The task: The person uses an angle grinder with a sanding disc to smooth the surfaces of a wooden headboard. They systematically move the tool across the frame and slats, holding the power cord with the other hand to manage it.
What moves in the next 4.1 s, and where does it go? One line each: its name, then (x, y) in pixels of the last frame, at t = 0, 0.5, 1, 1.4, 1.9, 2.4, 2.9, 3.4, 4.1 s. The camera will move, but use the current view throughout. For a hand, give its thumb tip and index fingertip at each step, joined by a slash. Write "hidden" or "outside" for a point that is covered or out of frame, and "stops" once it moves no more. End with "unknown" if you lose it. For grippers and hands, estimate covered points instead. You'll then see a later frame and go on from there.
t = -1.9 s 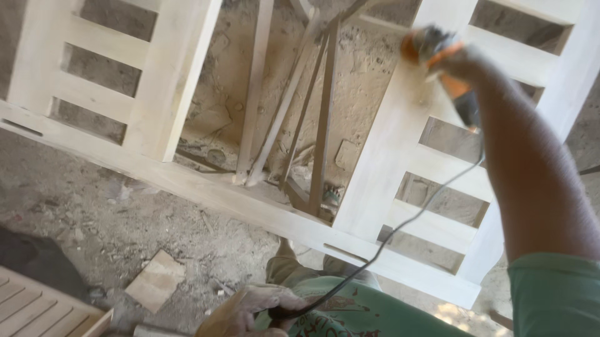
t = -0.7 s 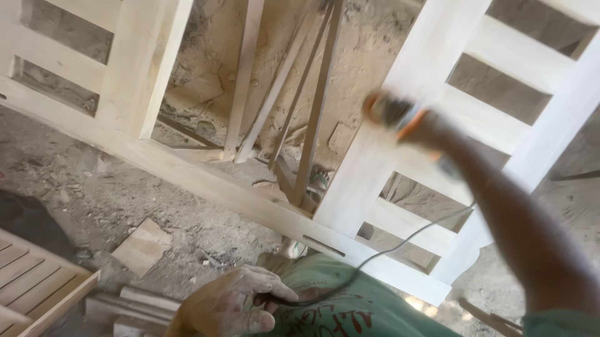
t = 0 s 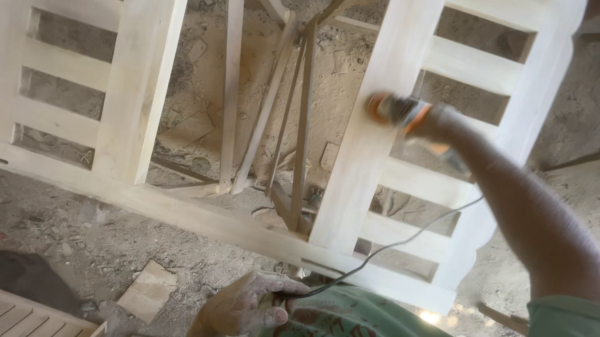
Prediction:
orange angle grinder: (418, 122) (431, 98) (445, 72) (392, 177) (428, 93) (419, 151) (352, 267) (361, 230) (489, 291)
black power cord: (384, 248) (387, 137) (396, 197) (356, 244) (367, 232) (354, 271) outside outside outside
left hand: (289, 318)/(307, 290) (313, 239)/(326, 228) (306, 285)/(322, 263) (293, 323)/(306, 299) (286, 316)/(300, 291) outside/(293, 333) outside outside outside
right hand: (407, 138)/(411, 119) (415, 31)/(427, 5) (433, 76)/(441, 43) (395, 170)/(403, 156) (413, 104)/(426, 78) (402, 169)/(415, 146) (356, 281)/(353, 258) (362, 246)/(359, 240) (497, 307)/(478, 286)

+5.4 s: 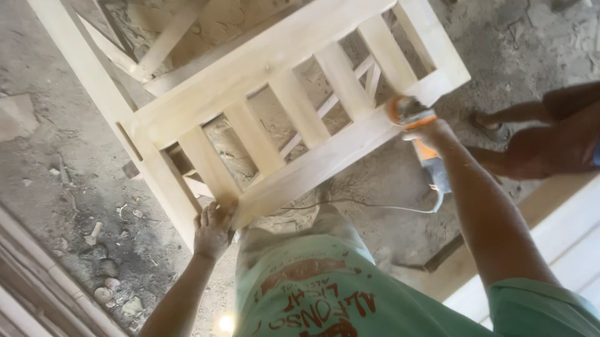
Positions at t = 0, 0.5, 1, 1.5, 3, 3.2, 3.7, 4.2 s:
orange angle grinder: (422, 136) (449, 116) (313, 179) (309, 165) (310, 166) (330, 136) (357, 122) (339, 86)
black power cord: (370, 205) (405, 186) (299, 233) (353, 237) (360, 239) (366, 225) (379, 199) (384, 158)
left hand: (236, 226)/(234, 200) (259, 205)/(270, 180) (234, 190)/(205, 180) (225, 200)/(212, 189) (255, 196)/(229, 181) (285, 159)/(250, 146) (265, 126)/(235, 109) (287, 158)/(255, 155)
right hand: (406, 139)/(413, 134) (430, 110)/(437, 104) (306, 181)/(303, 171) (302, 139)/(294, 159) (299, 139)/(293, 158) (330, 117)/(320, 137) (353, 98)/(341, 118) (330, 57)/(319, 81)

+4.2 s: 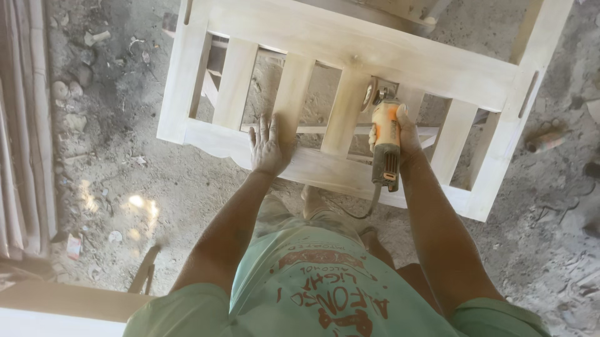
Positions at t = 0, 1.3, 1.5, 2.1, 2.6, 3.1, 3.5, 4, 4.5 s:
orange angle grinder: (386, 131) (453, 196) (479, 207) (527, 233) (535, 234) (521, 207) (500, 209) (512, 165) (506, 182)
black power cord: (361, 216) (386, 272) (406, 256) (488, 298) (495, 297) (467, 267) (452, 260) (474, 246) (489, 259)
left hand: (294, 142)/(272, 114) (351, 145)/(348, 108) (373, 94)/(371, 52) (436, 96)/(450, 57) (455, 179)/(468, 168) (434, 191)/(442, 168) (427, 196)/(429, 172) (426, 197)/(428, 173) (426, 191)/(430, 165)
right hand: (403, 102)/(376, 111) (488, 180)/(443, 180) (517, 194)/(469, 189) (566, 230)/(519, 215) (574, 229)/(527, 216) (535, 194)/(511, 185) (509, 194)/(488, 190) (523, 149)/(501, 146) (516, 170)/(494, 167)

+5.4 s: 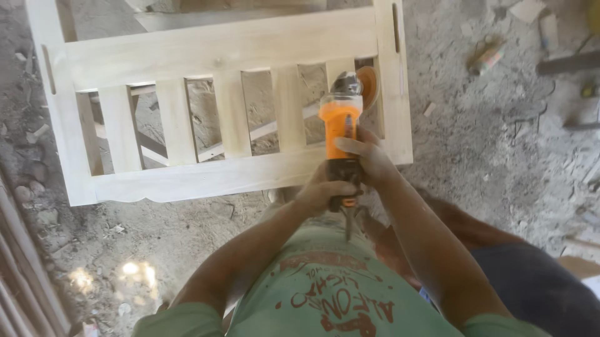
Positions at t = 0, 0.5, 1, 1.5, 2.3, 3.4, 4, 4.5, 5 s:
orange angle grinder: (343, 136) (311, 157) (315, 126) (312, 121) (320, 162) (251, 143) (247, 114) (253, 164) (255, 159)
black power cord: (348, 229) (332, 227) (329, 196) (328, 195) (336, 226) (265, 216) (261, 187) (269, 235) (270, 233)
left hand: (356, 190)/(361, 166) (331, 185)/(328, 181) (330, 148)/(328, 149) (328, 146)/(327, 148) (336, 180)/(334, 180) (266, 165)/(266, 168) (261, 134)/(262, 137) (266, 185)/(268, 188) (267, 179)/(269, 181)
right hand: (340, 144)/(332, 133) (305, 157)/(302, 150) (306, 121)/(304, 123) (307, 118)/(304, 121) (312, 151)/(308, 154) (242, 135)/(243, 137) (237, 103)/(239, 107) (245, 155)/(244, 162) (247, 151)/(247, 154)

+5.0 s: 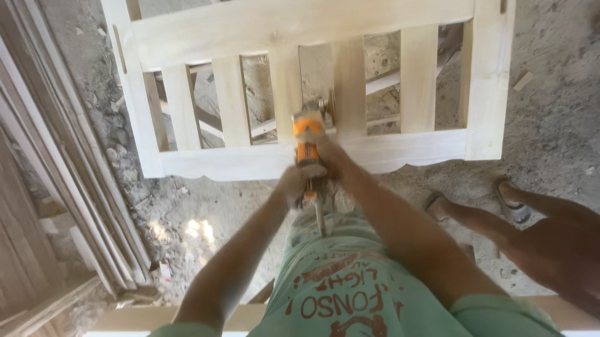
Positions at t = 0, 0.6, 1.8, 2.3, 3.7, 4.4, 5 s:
orange angle grinder: (309, 145) (241, 161) (234, 104) (241, 162) (172, 167) (170, 114) (177, 153)
black power cord: (321, 223) (265, 237) (246, 181) (251, 236) (183, 236) (186, 189) (189, 221)
left hand: (321, 169)/(322, 169) (261, 191)/(263, 186) (244, 125)/(248, 131) (247, 180)/(252, 180) (177, 190)/(187, 190) (173, 135)/(183, 139) (180, 174)/(190, 175)
right hand: (301, 136)/(300, 137) (226, 159)/(230, 158) (223, 90)/(228, 97) (233, 144)/(236, 146) (162, 157)/(170, 157) (162, 104)/(171, 106) (169, 139)/(176, 143)

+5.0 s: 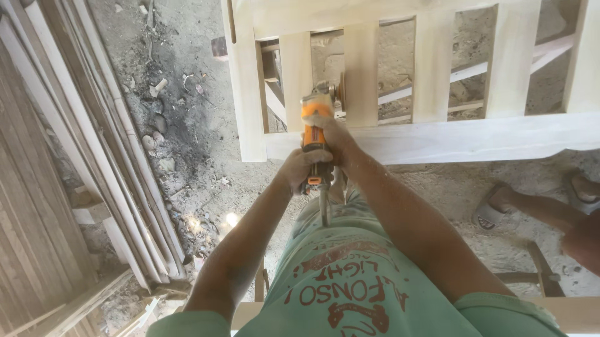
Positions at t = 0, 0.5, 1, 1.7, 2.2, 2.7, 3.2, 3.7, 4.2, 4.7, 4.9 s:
orange angle grinder: (316, 133) (316, 147) (309, 88) (249, 149) (249, 133) (243, 94) (246, 132) (239, 169) (307, 161) (401, 159) (400, 144)
black power cord: (324, 211) (326, 227) (318, 170) (257, 225) (262, 209) (257, 173) (259, 209) (255, 240) (255, 251) (315, 214) (344, 208)
left hand: (328, 156)/(329, 159) (328, 167)/(328, 170) (322, 113)/(324, 118) (259, 173)/(263, 173) (258, 159)/(263, 162) (252, 114)/(257, 122) (253, 157)/(259, 160) (240, 197)/(253, 190) (289, 206)/(313, 208) (283, 220)/(282, 210) (248, 212)/(241, 214)
right hand: (307, 118)/(306, 122) (307, 129)/(306, 133) (301, 75)/(299, 79) (239, 134)/(241, 134) (239, 122)/(242, 123) (232, 78)/(238, 82) (239, 121)/(242, 121) (236, 150)/(234, 152) (299, 171)/(293, 146) (379, 160)/(391, 147) (385, 153)/(387, 136)

